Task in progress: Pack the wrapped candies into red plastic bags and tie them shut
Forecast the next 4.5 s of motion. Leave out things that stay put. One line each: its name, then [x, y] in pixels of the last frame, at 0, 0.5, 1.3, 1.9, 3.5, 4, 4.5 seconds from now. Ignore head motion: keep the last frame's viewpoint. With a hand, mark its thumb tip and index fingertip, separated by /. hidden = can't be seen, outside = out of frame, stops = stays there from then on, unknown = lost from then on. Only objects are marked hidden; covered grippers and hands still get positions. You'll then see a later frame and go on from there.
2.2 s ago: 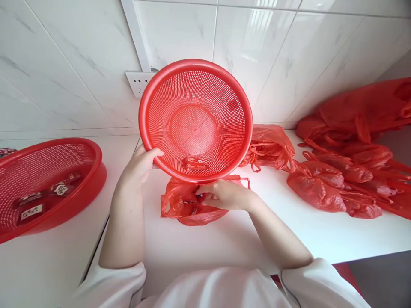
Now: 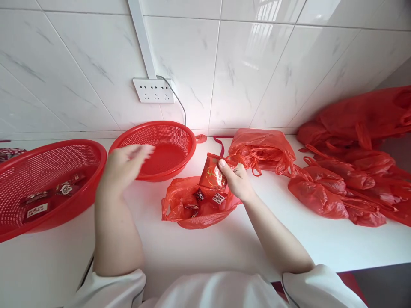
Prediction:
large red plastic colander: [48, 187] [48, 187] [48, 187] [20, 198] outside outside outside
red and gold snack packet: [215, 174] [211, 163] [213, 170] [197, 206] stops
left hand: [151, 153]/[152, 154] [211, 177]/[204, 183] [208, 185]/[201, 190] [115, 164]/[95, 162] [157, 182]/[158, 170] [160, 185]/[162, 173] [158, 187]/[163, 174]
right hand: [219, 162]/[227, 177] [210, 170]/[212, 183] [215, 173]/[215, 174] [206, 179]/[200, 176] [64, 228]/[62, 229] [77, 221]/[80, 226] [30, 272]/[33, 263]

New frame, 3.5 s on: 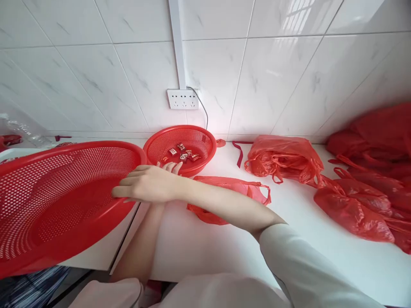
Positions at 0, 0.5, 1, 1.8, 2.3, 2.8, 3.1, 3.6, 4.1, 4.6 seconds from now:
large red plastic colander: [67, 205] [75, 197] [75, 194] [97, 171] stops
red and gold snack packet: [216, 201] [216, 201] [216, 201] [216, 200] [228, 179] [230, 184] [227, 179] [227, 182] [225, 179] [229, 173]
left hand: [182, 175]/[183, 165] [184, 178]/[187, 167] [182, 179]/[187, 169] [186, 164]/[194, 156] [224, 173]/[218, 180] [225, 177]/[226, 181] [225, 176]/[225, 176] [225, 181]/[226, 182] [226, 181]/[227, 179] [230, 186]/[225, 188]
right hand: [123, 195]/[120, 197] [122, 197]/[123, 202] [93, 228]/[94, 222] [225, 204]/[213, 197] [229, 189]/[225, 171] [229, 173]/[237, 182] [231, 168]/[237, 179] [232, 167]/[244, 179] [231, 170]/[236, 182] [228, 174]/[233, 185]

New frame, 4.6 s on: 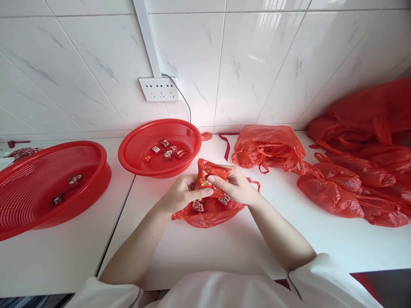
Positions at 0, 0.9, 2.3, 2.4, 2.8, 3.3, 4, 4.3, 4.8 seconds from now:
red plastic bag: [207, 207] [207, 207] [207, 207] [207, 207] [207, 207] [211, 202] [218, 219] [215, 200] [198, 197]
red and gold snack packet: [211, 175] [208, 167] [198, 173] [198, 176] [206, 198] [206, 198] hidden hidden hidden
left hand: [213, 190]/[208, 192] [207, 180]/[205, 186] [204, 189]/[199, 187] [203, 190]/[197, 188] [186, 186]/[164, 201] [173, 191]/[164, 199] [230, 172]/[226, 163] [206, 154]/[209, 170] [195, 152]/[207, 151]
right hand: [209, 178]/[217, 188] [213, 169]/[208, 172] [207, 180]/[203, 168] [209, 180]/[205, 166] [223, 188]/[216, 183] [248, 189]/[238, 178] [230, 152]/[221, 124] [219, 162]/[208, 151] [224, 174]/[224, 174]

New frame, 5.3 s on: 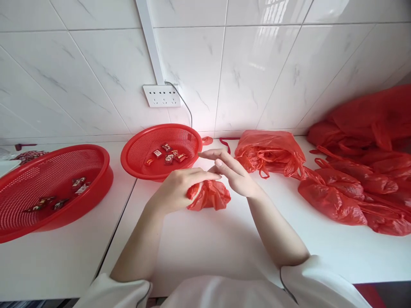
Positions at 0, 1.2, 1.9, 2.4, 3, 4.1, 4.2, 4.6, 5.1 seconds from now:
red plastic bag: [208, 193] [212, 187] [219, 189] [338, 185] [335, 190] [340, 194] stops
red plastic bag: hidden hidden hidden hidden hidden [251, 158] [239, 163] [212, 176] [202, 163]
stack of red plastic bags: [270, 152] [270, 152] [270, 152] [270, 152] [270, 152] [270, 152] [261, 155] [242, 162] [283, 144]
left hand: [203, 183]/[219, 178] [176, 168]/[182, 178] [192, 168]/[193, 166] [192, 168]/[190, 169] [188, 170]/[188, 171] [202, 179]/[202, 181] [213, 180]/[212, 171] [201, 160]/[205, 161] [189, 151]/[198, 154]
right hand: [217, 161]/[203, 155] [293, 132]/[269, 154] [210, 188]/[211, 174] [356, 159]/[352, 158] [338, 166]/[346, 159] [260, 144]/[261, 158] unknown

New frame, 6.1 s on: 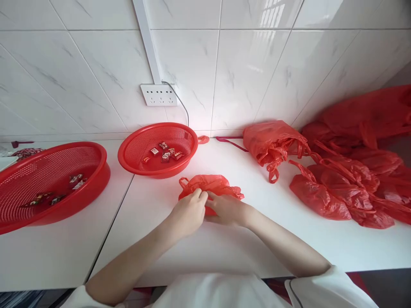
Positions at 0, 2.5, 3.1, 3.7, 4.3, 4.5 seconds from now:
small red plastic colander: [158, 151] [158, 151] [158, 151] [158, 151] [163, 138] [171, 135]
red plastic bag: [209, 191] [201, 201] [198, 198] [197, 193] stops
left hand: [200, 207]/[205, 208] [186, 207]/[193, 190] [182, 209]/[199, 187] [165, 167]/[179, 176] [167, 180]/[167, 179] [170, 182]/[171, 176]
right hand: [204, 217]/[204, 210] [222, 190]/[211, 196] [222, 204]/[206, 182] [215, 195]/[203, 179] [203, 176]/[194, 170] [204, 172]/[197, 167]

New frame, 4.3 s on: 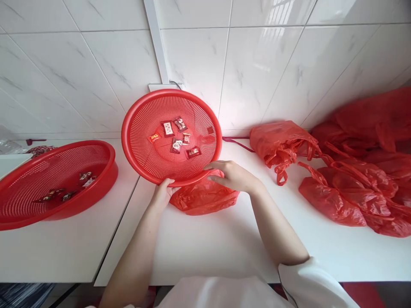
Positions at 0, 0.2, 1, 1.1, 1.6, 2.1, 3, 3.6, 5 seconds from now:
small red plastic colander: [171, 138] [179, 135] [186, 136] [180, 136] [179, 137] [194, 135] [174, 136] [186, 135] [176, 133]
red candy with white label: [168, 128] [168, 128] [210, 167] [212, 173] [221, 179] [221, 194] stops
dark red wrapped candy: [193, 152] [193, 152] [193, 152] [193, 152] [193, 152] [207, 175] [219, 174] [209, 198] [209, 198]
orange-red wrapped candy: [154, 137] [154, 137] [154, 137] [154, 137] [154, 137] [154, 137] [154, 137] [154, 137] [229, 176]
left hand: [175, 180]/[174, 179] [177, 182]/[179, 176] [181, 184]/[182, 176] [179, 182]/[180, 177] [179, 181]/[178, 176] [184, 184]/[186, 179] [173, 179]/[174, 171] [182, 182]/[182, 175] [175, 181]/[175, 174]
right hand: [212, 177]/[203, 170] [213, 173]/[205, 168] [212, 170]/[209, 170] [216, 175]/[214, 176] [216, 188]/[220, 185] [205, 178]/[201, 172] [217, 179]/[214, 172] [204, 175]/[199, 168] [229, 171]/[229, 178]

